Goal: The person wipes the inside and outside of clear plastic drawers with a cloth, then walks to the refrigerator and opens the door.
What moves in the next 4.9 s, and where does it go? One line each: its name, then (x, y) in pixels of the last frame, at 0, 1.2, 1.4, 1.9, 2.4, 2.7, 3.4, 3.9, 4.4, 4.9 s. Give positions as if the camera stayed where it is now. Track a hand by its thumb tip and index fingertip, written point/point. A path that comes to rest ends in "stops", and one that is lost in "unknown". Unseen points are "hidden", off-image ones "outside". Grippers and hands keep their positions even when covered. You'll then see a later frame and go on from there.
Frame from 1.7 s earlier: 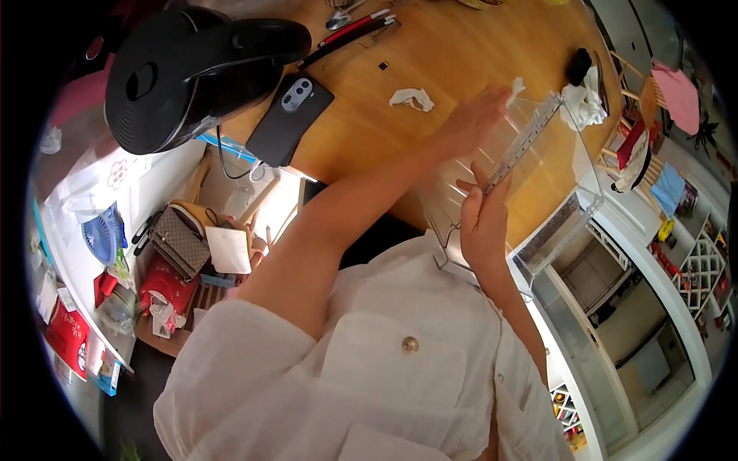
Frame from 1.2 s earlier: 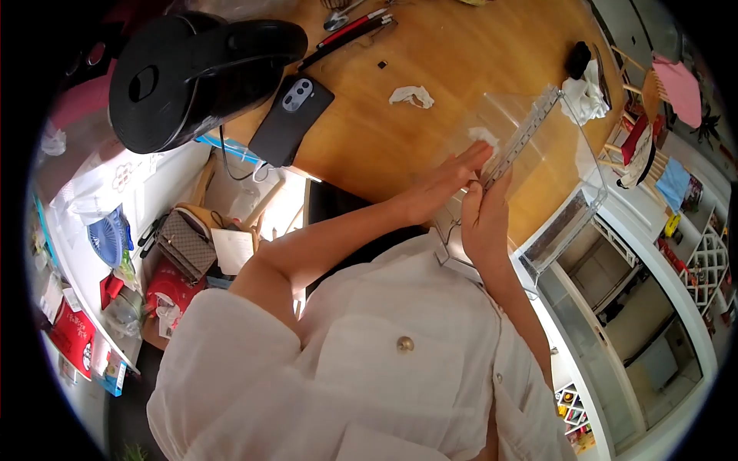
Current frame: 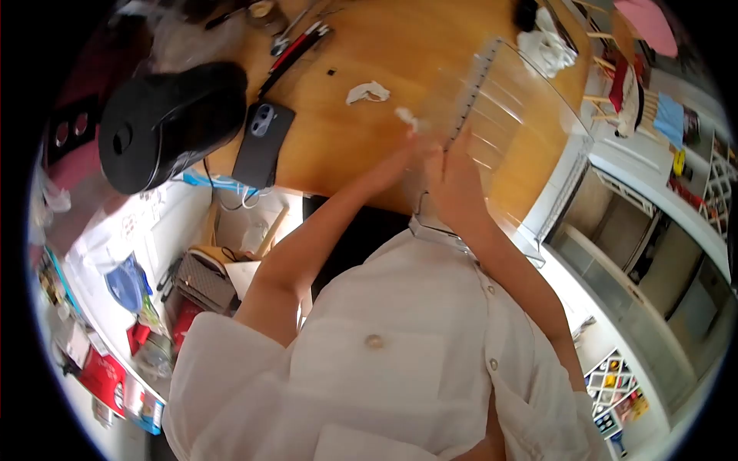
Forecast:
clear plastic fridge drawer: (496, 156) (507, 161) (507, 161) (489, 155) (492, 153) (499, 152) (553, 146) (544, 136) (544, 160) (533, 156)
small white wiping tissue: (407, 118) (569, 218) (599, 234) (555, 165) (557, 155) (555, 146) (578, 166) (606, 190) (607, 191) (610, 172)
left hand: (426, 135)/(433, 129) (544, 239)/(563, 225) (530, 264)/(553, 245) (512, 256)/(524, 246) (508, 251)/(521, 246) (518, 248)/(530, 245) (654, 243)/(643, 185) (673, 214)/(644, 165) (661, 237)/(637, 188) (659, 233)/(621, 191)
right hand: (433, 150)/(464, 122) (581, 238)/(563, 207) (600, 230)/(604, 217) (555, 182)/(545, 158) (553, 158)/(556, 155) (555, 151)/(552, 146) (588, 169)/(577, 159) (600, 197)/(604, 194) (599, 200)/(604, 194) (606, 179)/(606, 173)

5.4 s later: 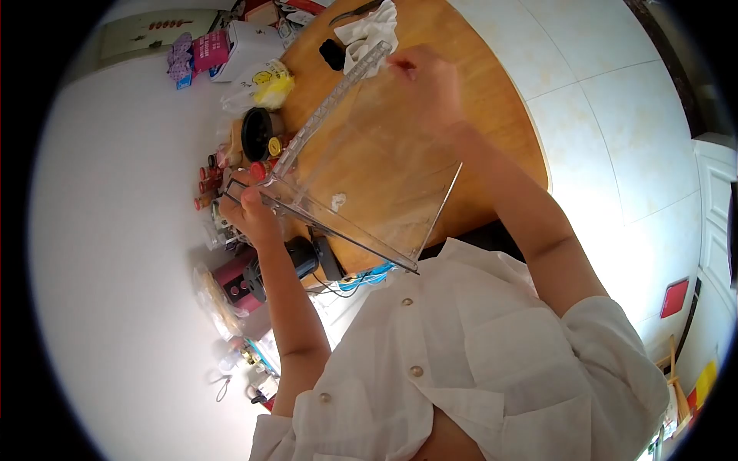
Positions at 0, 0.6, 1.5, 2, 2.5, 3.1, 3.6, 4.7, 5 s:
clear plastic fridge drawer: (352, 165) (356, 173) (357, 170) (359, 170) (353, 160) (356, 170) (349, 176) (340, 198) (360, 198)
small white wiping tissue: (386, 62) (395, 68) (404, 234) (401, 160) (460, 131) (376, 165) (379, 114) (453, 107) (436, 77)
left hand: (243, 190)/(254, 181) (245, 200)/(258, 195) (242, 189)/(255, 185) (235, 195)/(255, 194) (242, 194)/(253, 191) (238, 197)/(251, 202) (244, 210)/(259, 208) (211, 300)/(222, 228) (235, 331)/(224, 236)
right hand: (395, 70)/(392, 60) (407, 72)/(403, 68) (425, 241)/(421, 245) (425, 183)/(409, 178) (456, 162)/(446, 144) (392, 177)/(381, 177) (387, 128)/(378, 119) (479, 78)/(437, 80) (420, 43)/(391, 50)

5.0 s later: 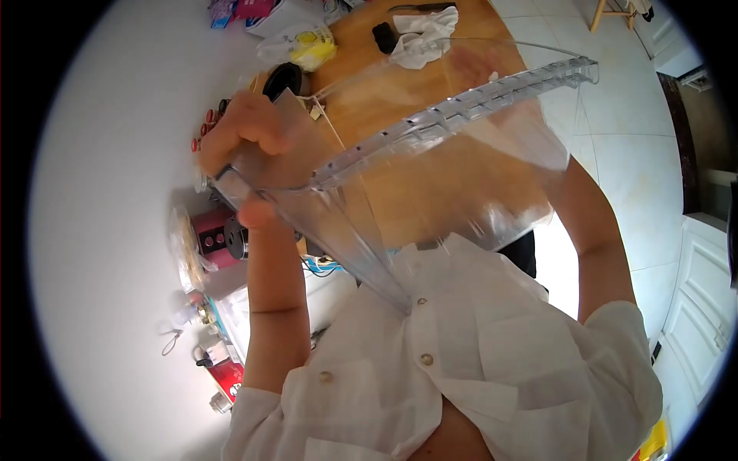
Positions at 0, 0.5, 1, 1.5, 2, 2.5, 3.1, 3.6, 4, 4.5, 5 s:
clear plastic fridge drawer: (404, 161) (368, 143) (345, 139) (347, 128) (321, 143) (362, 120) (356, 123) (348, 124) (342, 128) (344, 133) (352, 139)
small white wiping tissue: (494, 83) (481, 113) (479, 162) (451, 171) (432, 178) (392, 135) (355, 133) (413, 76) (402, 170) (395, 159) (406, 112)
left hand: (260, 242)/(273, 142) (288, 206)/(264, 142) (358, 226)/(310, 198) (349, 257)/(305, 204) (296, 200)/(253, 176) (317, 212)/(279, 186) (315, 209)/(277, 184) (311, 205)/(272, 186) (306, 204)/(264, 187) (310, 211)/(275, 193) (312, 199)/(284, 167)
right hand: (493, 51)/(461, 48) (484, 109)/(468, 97) (476, 117)/(466, 130) (448, 153)/(451, 155) (429, 177)/(420, 165) (393, 130)/(398, 127) (359, 137)/(352, 134) (418, 102)/(415, 104) (412, 166)/(403, 162) (405, 164)/(400, 157) (427, 50)/(411, 30)

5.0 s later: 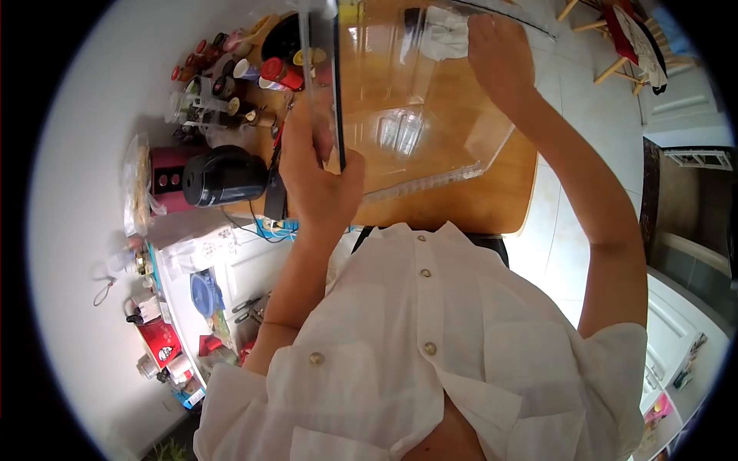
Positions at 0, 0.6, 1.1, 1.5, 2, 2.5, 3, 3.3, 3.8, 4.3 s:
clear plastic fridge drawer: (415, 98) (418, 90) (430, 98) (435, 108) (441, 119) (437, 115) (437, 116) (434, 113) (421, 118) (284, 108)
small white wiping tissue: (435, 94) (468, 47) (455, 40) (446, 36) (450, 72) (450, 48) (436, 53) (427, 56) (397, 136) (414, 180)
left hand: (340, 146)/(327, 99) (344, 135)/(321, 78) (354, 145)/(339, 91) (365, 153)/(350, 102) (370, 166)/(358, 116) (362, 170)/(346, 116) (362, 174)/(343, 122) (360, 171)/(340, 119) (347, 172)/(325, 121) (237, 180)/(191, 150)
right hand: (483, 49)/(476, 26) (479, 80)/(465, 56) (463, 137)/(451, 124) (462, 51)/(459, 43) (444, 112)/(442, 97) (448, 53)/(442, 34) (427, 103)/(425, 99) (418, 58)/(420, 55) (400, 138)/(398, 135) (449, 167)/(429, 150)

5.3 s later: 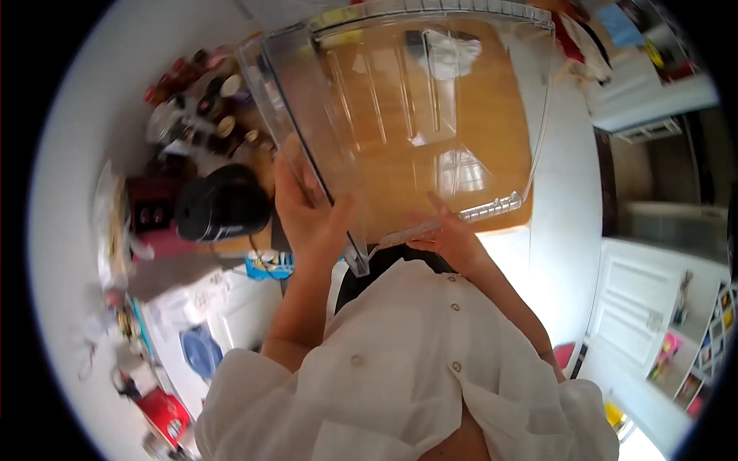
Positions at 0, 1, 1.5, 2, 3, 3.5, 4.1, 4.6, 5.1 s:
clear plastic fridge drawer: (404, 133) (663, 260) (664, 338) (673, 290) (695, 224) (692, 213) (630, 124) (589, 120) (586, 184)
left hand: (348, 188)/(304, 131) (635, 290)/(645, 230) (658, 332)/(668, 297) (667, 280)/(666, 261) (692, 238)/(686, 217) (687, 240)/(679, 217) (629, 163)/(626, 161) (624, 161)/(600, 167) (633, 201)/(610, 212)
right hand: (444, 211)/(426, 194) (633, 314)/(643, 296) (633, 368)/(638, 367) (657, 321)/(654, 319) (675, 280)/(674, 276) (678, 251)/(677, 245) (660, 186)/(657, 180) (608, 115)/(603, 110) (471, 48)/(460, 46)

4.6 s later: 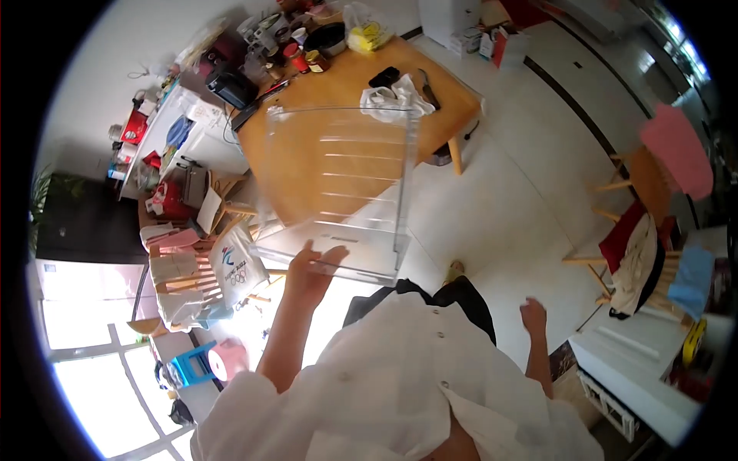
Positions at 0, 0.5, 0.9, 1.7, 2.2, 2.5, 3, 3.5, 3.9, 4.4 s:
clear plastic fridge drawer: (338, 190) (263, 210) (265, 188) (279, 139) (280, 130) (275, 131) (270, 139) (257, 132) (270, 130) (272, 132)
white cloth: (412, 97) (406, 96) (409, 89) (396, 71) (294, 112) (325, 151) (305, 151) (297, 156) (325, 155) (294, 162)
left hand: (316, 252)/(316, 242) (262, 264)/(266, 260) (259, 228)/(263, 233) (273, 164)/(274, 178) (272, 161)/(274, 160) (271, 153)/(274, 155) (268, 156)/(272, 160) (243, 151)/(220, 152) (240, 165)/(239, 151) (240, 164)/(243, 151)
right hand: (523, 305)/(527, 297) (406, 105)/(409, 101) (401, 74)/(403, 77) (394, 64)/(390, 62) (281, 99)/(280, 96) (305, 144)/(301, 147) (294, 146)/(288, 140) (287, 153)/(281, 152) (321, 155)/(320, 160) (286, 165)/(285, 166)

